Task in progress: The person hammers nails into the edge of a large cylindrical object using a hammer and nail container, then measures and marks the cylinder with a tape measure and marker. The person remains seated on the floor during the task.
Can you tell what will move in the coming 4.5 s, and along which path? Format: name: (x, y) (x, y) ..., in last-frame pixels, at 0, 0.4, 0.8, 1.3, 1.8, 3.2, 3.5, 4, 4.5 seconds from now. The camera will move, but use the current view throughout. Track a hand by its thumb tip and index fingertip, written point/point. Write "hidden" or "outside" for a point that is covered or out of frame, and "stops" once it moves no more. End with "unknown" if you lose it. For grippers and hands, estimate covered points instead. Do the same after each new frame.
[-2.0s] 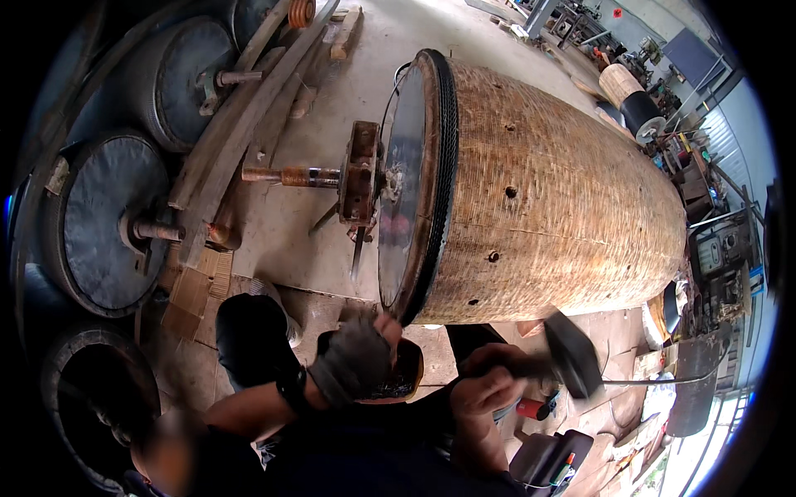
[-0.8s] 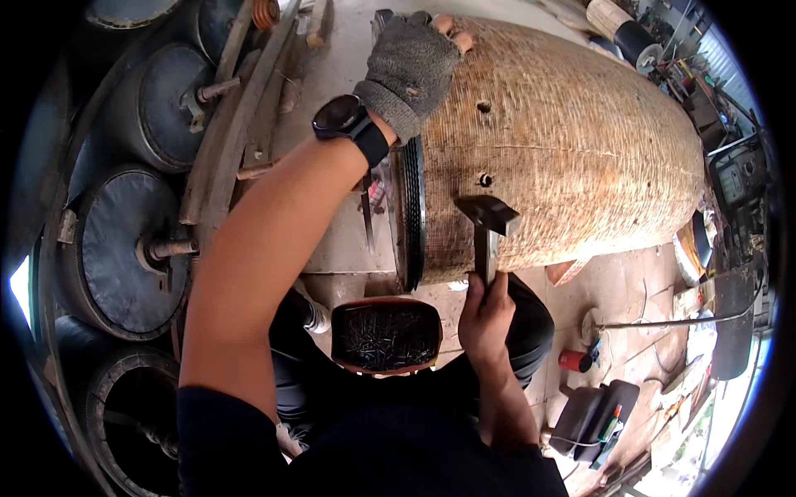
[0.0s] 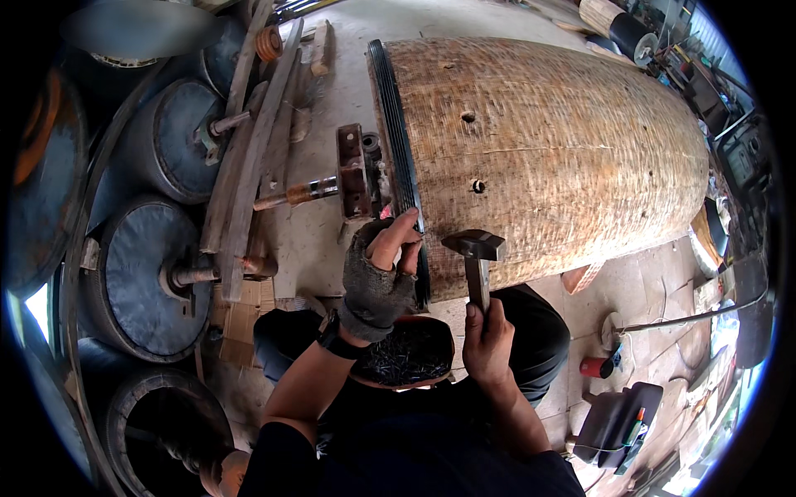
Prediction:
steel-headed hammer: (476, 256) (478, 256) (471, 250) (475, 249) (549, 295) (544, 306) (588, 345) (483, 251) (549, 356)
large wooden cylinder with black rim: (541, 162) (541, 162) (541, 162) (541, 162) (541, 162) (541, 162) (541, 162) (529, 138) (533, 152)
left hand: (412, 246)/(411, 211) (430, 250)/(422, 194) (423, 248)/(407, 187) (431, 363)/(428, 355) (429, 364)/(426, 353) (434, 366)/(430, 353) (400, 311)/(400, 302) (427, 118)/(428, 99) (424, 119)/(429, 103)
right hand: (472, 307)/(478, 311) (474, 306)/(479, 308) (478, 308)/(483, 310) (478, 302)/(482, 301) (505, 324)/(489, 318) (486, 309)/(487, 308) (497, 328)/(496, 325) (472, 303)/(483, 304) (481, 320)/(485, 314)

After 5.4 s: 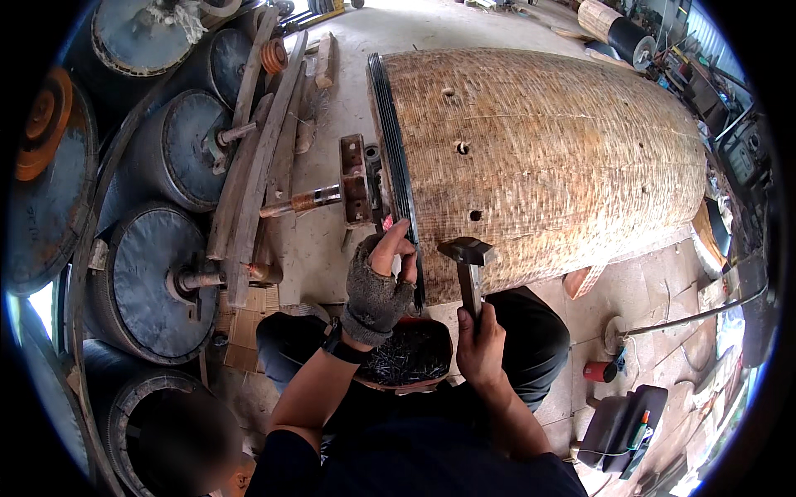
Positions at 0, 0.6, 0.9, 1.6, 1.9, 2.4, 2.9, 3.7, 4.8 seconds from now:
steel-headed hammer: (468, 262) (472, 272) (498, 283) (465, 254) (478, 268) (488, 277) (465, 260) (463, 253) (455, 258)
large wooden cylinder with black rim: (537, 168) (537, 168) (537, 168) (537, 168) (537, 168) (519, 144) (519, 145) (538, 150) (531, 157)
left hand: (409, 263)/(404, 224) (424, 251)/(412, 206) (418, 309)/(413, 276) (418, 367)/(417, 360) (411, 275)/(404, 252) (434, 115)/(434, 102) (436, 115)/(436, 104) (395, 79)/(397, 71) (400, 259)/(405, 215)

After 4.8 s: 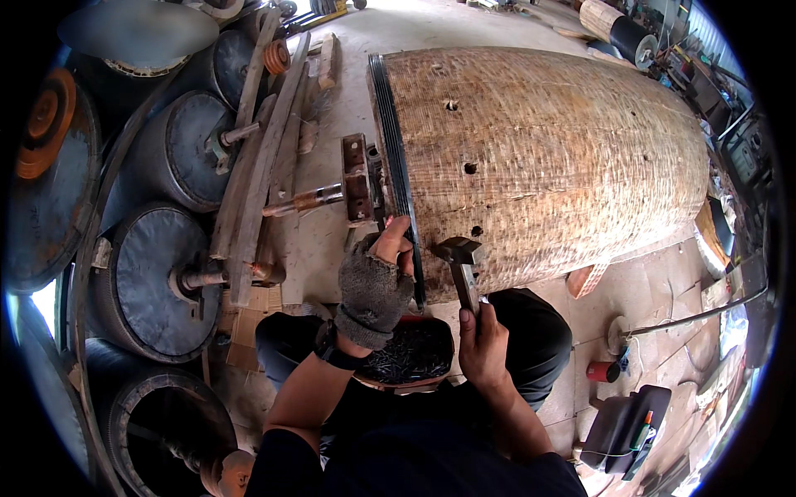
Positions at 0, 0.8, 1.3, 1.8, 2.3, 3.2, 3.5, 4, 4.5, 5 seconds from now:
steel-headed hammer: (459, 261) (464, 269) (473, 269) (474, 269) (471, 269) (527, 325) (498, 280) (457, 243) (465, 275) (467, 269)
large wooden cylinder with black rim: (541, 168) (541, 168) (541, 168) (541, 168) (541, 168) (526, 144) (524, 142) (539, 147) (538, 159) (538, 159)
left hand: (404, 262)/(409, 218) (422, 250)/(416, 216) (429, 254)/(411, 210) (426, 363)/(422, 350) (433, 371)/(427, 365) (435, 121)/(432, 109) (434, 114)/(432, 106) (417, 91)/(416, 86) (406, 121)/(408, 106) (415, 261)/(405, 226)
right hand: (463, 313)/(470, 311) (464, 317)/(472, 310) (470, 320)/(481, 310) (472, 315)/(477, 316) (470, 312)/(481, 308) (483, 328)/(485, 327) (480, 321)/(488, 319) (464, 296)/(472, 290) (467, 323)/(476, 319) (470, 319)/(478, 320)

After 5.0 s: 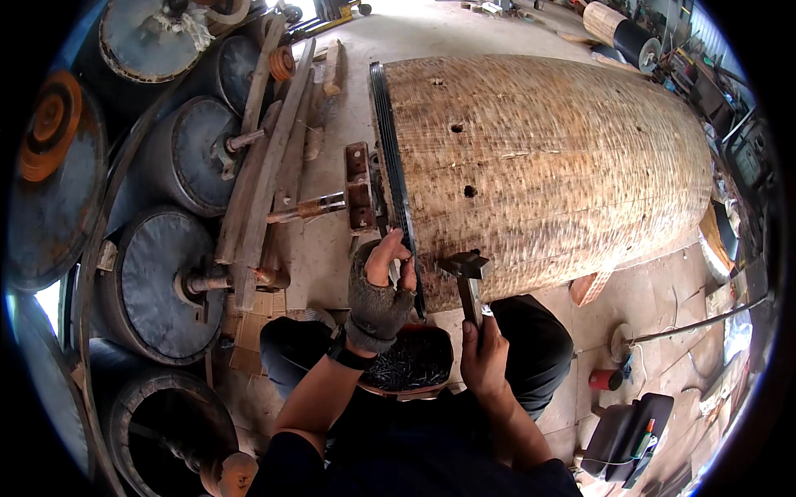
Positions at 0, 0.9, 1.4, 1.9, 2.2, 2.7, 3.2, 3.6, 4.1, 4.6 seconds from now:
steel-headed hammer: (465, 275) (471, 283) (480, 283) (465, 278) (503, 309) (476, 288) (465, 273) (460, 279) (462, 271) (460, 254)
large wooden cylinder with black rim: (541, 174) (541, 174) (541, 174) (541, 174) (541, 174) (541, 174) (532, 156) (538, 164) (535, 173) (535, 173)
left hand: (411, 265)/(400, 231) (428, 265)/(409, 221) (426, 371)/(424, 357) (435, 373)/(424, 363) (425, 364)/(418, 357) (385, 233)/(379, 227) (431, 137)/(432, 126) (413, 109)/(414, 103) (403, 241)/(398, 207) (413, 250)/(412, 201)
right hand: (467, 325)/(476, 326) (465, 326)/(473, 321) (470, 328)/(477, 321) (467, 321)/(471, 318) (468, 322)/(474, 326) (473, 330)/(477, 337) (464, 316)/(474, 313) (459, 316)/(471, 308) (463, 319)/(472, 313) (462, 307)/(472, 296)

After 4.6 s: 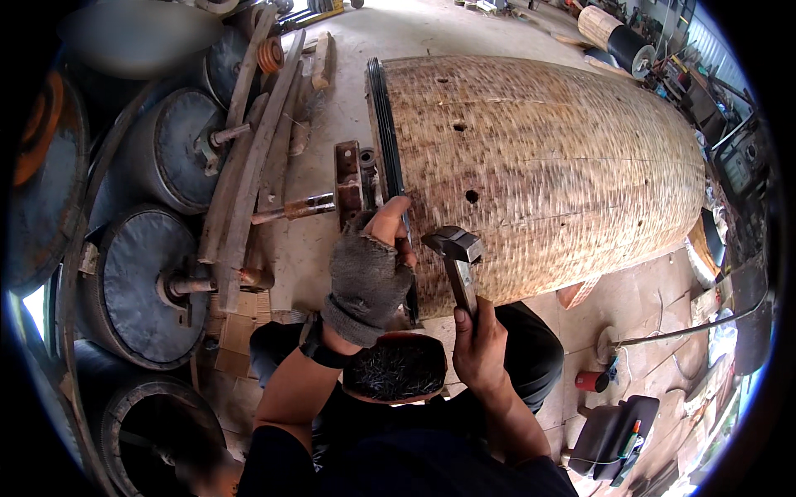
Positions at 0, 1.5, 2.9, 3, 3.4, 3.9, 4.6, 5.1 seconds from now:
steel-headed hammer: (455, 255) (488, 270) (492, 276) (514, 281) (459, 262) (461, 277) (456, 288) (451, 288)
large wooden cylinder with black rim: (535, 176) (535, 176) (527, 157) (532, 162) stops
left hand: (407, 250)/(408, 195) (422, 381)/(418, 376) (431, 119)/(433, 106) (433, 119)/(436, 106) (421, 113)/(418, 112) (399, 286)/(395, 255) (420, 279)/(413, 232) (410, 359)/(406, 338)
right hand: (457, 312)/(468, 299) (474, 319)/(471, 318) (473, 325)/(476, 319) (470, 313)/(476, 309) (462, 310)/(469, 309) (461, 327)/(471, 336) (460, 343)/(470, 334) (466, 340)/(470, 333)

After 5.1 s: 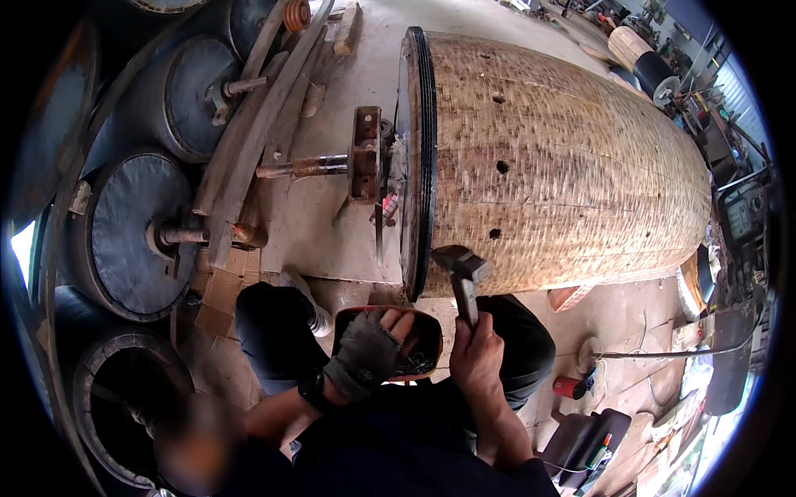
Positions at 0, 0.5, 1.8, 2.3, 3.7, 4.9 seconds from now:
steel-headed hammer: (461, 273) (519, 311) (472, 282) (514, 307) (472, 274) (465, 274)
left hand: (411, 340)/(410, 317) (406, 365)/(405, 359) (408, 352)/(404, 344) (448, 129)/(457, 111) (419, 263)/(428, 220) (417, 264)/(445, 220)
right hand: (469, 327)/(474, 321) (482, 340)/(484, 338) (467, 319)/(473, 321) (474, 317)/(485, 305) (465, 321)/(474, 322) (460, 324)/(469, 316)

